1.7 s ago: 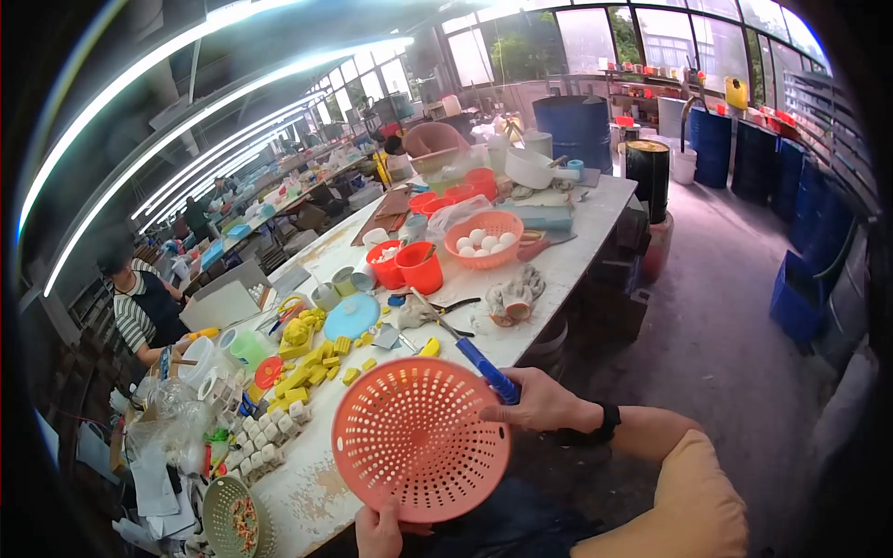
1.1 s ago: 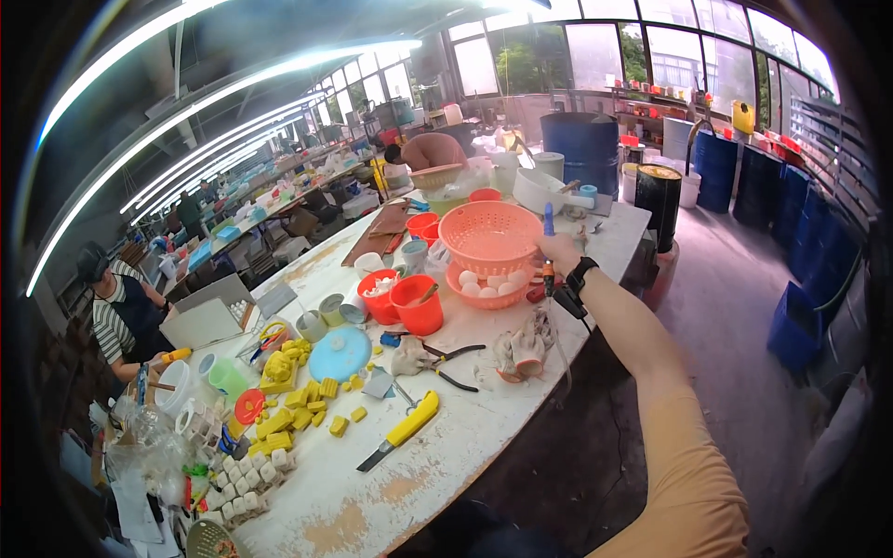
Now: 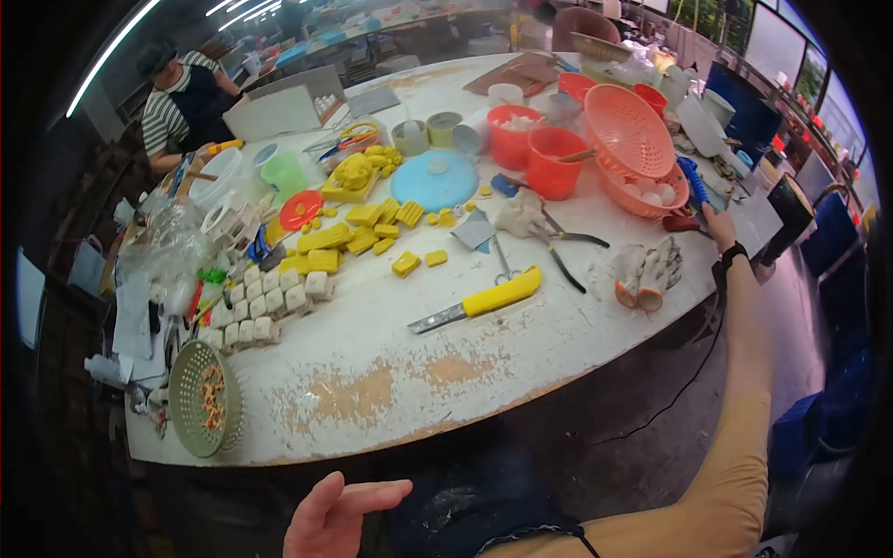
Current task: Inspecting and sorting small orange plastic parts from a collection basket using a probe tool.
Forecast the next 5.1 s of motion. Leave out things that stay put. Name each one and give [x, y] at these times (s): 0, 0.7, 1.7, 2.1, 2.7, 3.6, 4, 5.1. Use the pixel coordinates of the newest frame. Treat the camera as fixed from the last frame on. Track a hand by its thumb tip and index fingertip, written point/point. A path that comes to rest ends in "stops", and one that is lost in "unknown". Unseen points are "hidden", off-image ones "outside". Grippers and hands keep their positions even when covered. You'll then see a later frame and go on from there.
crumpled off-white rag: [520, 216] [520, 216] [504, 221] [492, 200] [276, 459] [476, 240] stops
green basket with small orange parts: [205, 398] [205, 398] [205, 398] [205, 398] [205, 398] [260, 431] [272, 410] [272, 410]
right hand: [698, 201]/[705, 219] [709, 233]/[712, 232] [509, 225]/[509, 207] [483, 212]/[489, 200] [287, 475]/[278, 464] [467, 440]/[454, 409] [429, 489]/[412, 465] [439, 449]/[430, 424]

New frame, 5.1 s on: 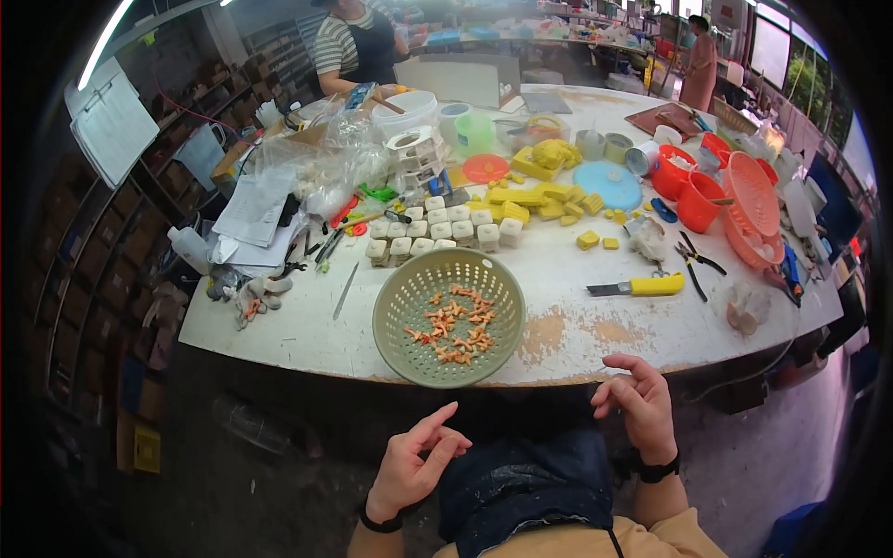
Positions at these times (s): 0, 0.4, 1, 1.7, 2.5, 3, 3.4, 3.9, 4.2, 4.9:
thin black cable: hidden hidden hidden hidden [659, 518] [659, 518] [659, 518] outside outside outside
left hand: [452, 440]/[454, 405] [466, 442]/[469, 412] [500, 458]/[490, 427] [503, 478]/[497, 443] [490, 474]/[480, 436] [553, 435]/[549, 416] [549, 431]/[545, 419] [411, 419]/[413, 419] [455, 395]/[457, 395] [582, 347]/[573, 351]
right hand: [616, 381]/[606, 362] [605, 392]/[594, 376] [573, 446]/[579, 429] [554, 469]/[566, 447] [558, 464]/[571, 453] [611, 481]/[617, 478] [622, 516]/[629, 514] outside outside outside

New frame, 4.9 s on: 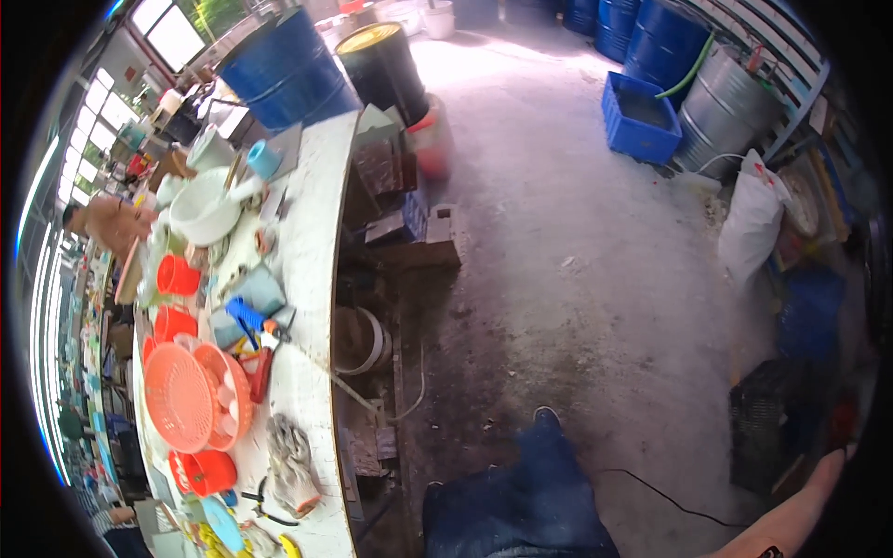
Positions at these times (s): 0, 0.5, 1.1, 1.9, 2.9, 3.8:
thin black cable: [670, 499] [699, 475] [190, 128] hidden outside outside
left hand: outside outside [92, 170]/[106, 155] [52, 263]/[36, 272] outside outside
right hand: [669, 481]/[661, 488] [755, 464]/[718, 502] [759, 345]/[754, 330] [694, 33]/[688, 36] outside outside

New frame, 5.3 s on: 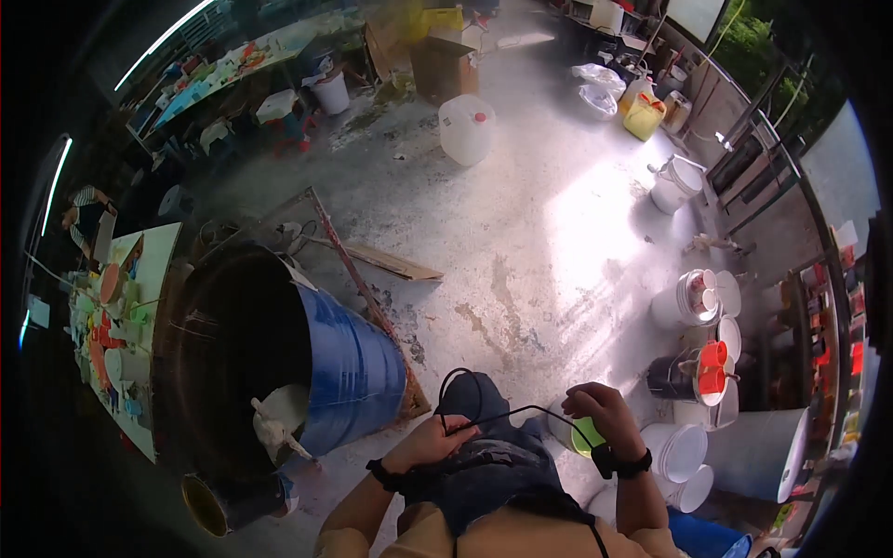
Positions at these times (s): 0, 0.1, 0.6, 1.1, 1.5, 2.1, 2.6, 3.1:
thin black cable: [481, 416] [480, 383] [408, 239] [366, 168] [328, 162] [274, 172] [257, 162] [261, 168]
left hand: [474, 433]/[477, 436] [476, 402]/[480, 405] [438, 250]/[440, 255] [394, 159]/[397, 165] [351, 139]/[354, 146] [289, 147]/[293, 151] [266, 136]/[269, 142] [266, 143]/[269, 148]
right hand: [575, 395]/[565, 398] [569, 345]/[560, 349] [547, 205]/[549, 214] [466, 106]/[467, 111] [352, 102]/[353, 107] [291, 130]/[294, 134] [257, 150]/[260, 153] [243, 177]/[246, 178]

